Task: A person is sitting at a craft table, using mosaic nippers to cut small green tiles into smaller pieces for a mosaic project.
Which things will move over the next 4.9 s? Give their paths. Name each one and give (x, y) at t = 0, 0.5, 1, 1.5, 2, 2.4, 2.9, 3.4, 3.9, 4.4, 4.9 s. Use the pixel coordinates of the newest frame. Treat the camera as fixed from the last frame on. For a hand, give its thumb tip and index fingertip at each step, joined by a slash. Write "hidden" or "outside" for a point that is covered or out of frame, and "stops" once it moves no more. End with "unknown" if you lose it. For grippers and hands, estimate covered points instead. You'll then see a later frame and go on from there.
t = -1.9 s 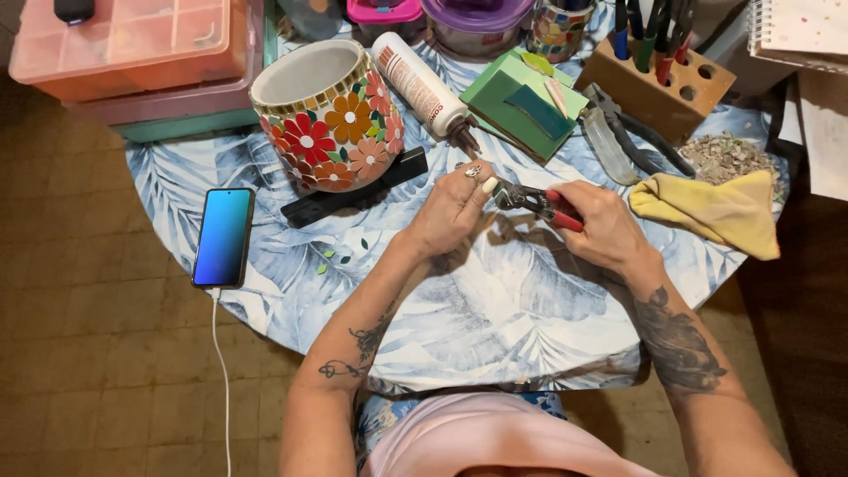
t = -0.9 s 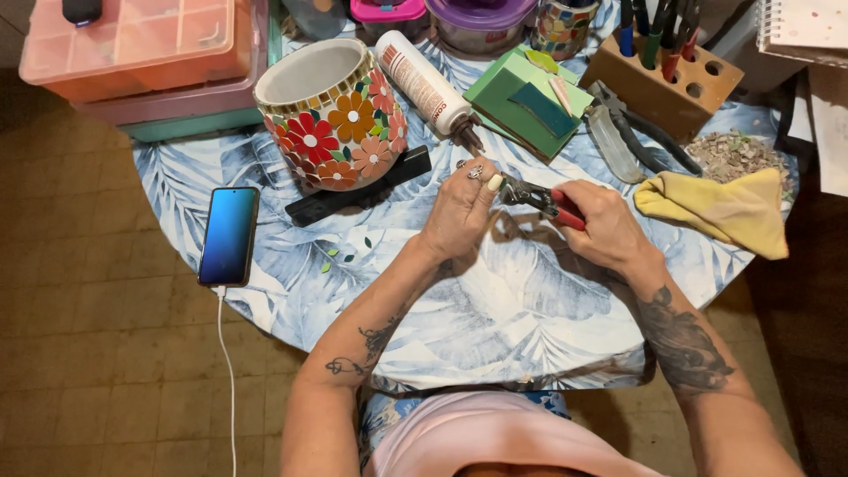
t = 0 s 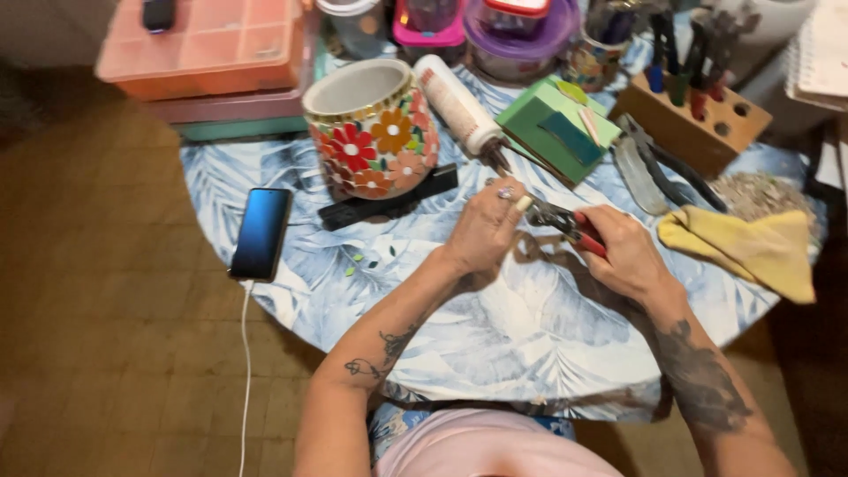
left hand: (525, 199)/(522, 212) (525, 203)/(520, 217) (524, 205)/(522, 219) (521, 209)/(519, 214) (520, 209)/(519, 216) (525, 204)/(523, 218) (523, 208)/(517, 224) (519, 207)/(514, 220) (517, 215)/(503, 225) (524, 210)/(521, 219) (524, 214)/(515, 223)
right hand: (581, 248)/(574, 219) (586, 249)/(578, 223) (586, 246)/(585, 232) (581, 252)/(573, 219) (582, 254)/(573, 227) (584, 254)/(575, 226) (588, 256)/(581, 235) (582, 253)/(570, 222) stops

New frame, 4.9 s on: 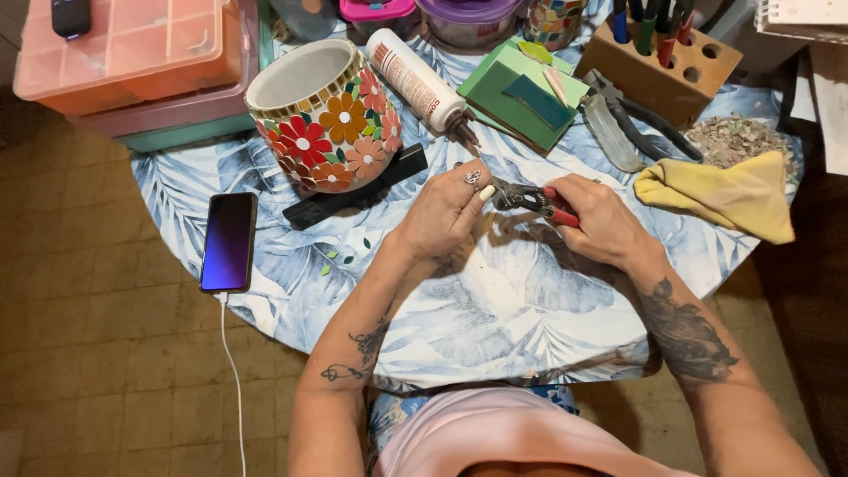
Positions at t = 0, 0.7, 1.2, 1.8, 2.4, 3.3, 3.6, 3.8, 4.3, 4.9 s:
left hand: (490, 189)/(482, 199) (487, 188)/(480, 199) (481, 190)/(478, 198) (481, 191)/(473, 203) (484, 190)/(479, 198) (479, 178)/(477, 186) (484, 179)/(477, 190) (490, 184)/(479, 190) (475, 180)/(473, 194) (483, 183)/(478, 198)

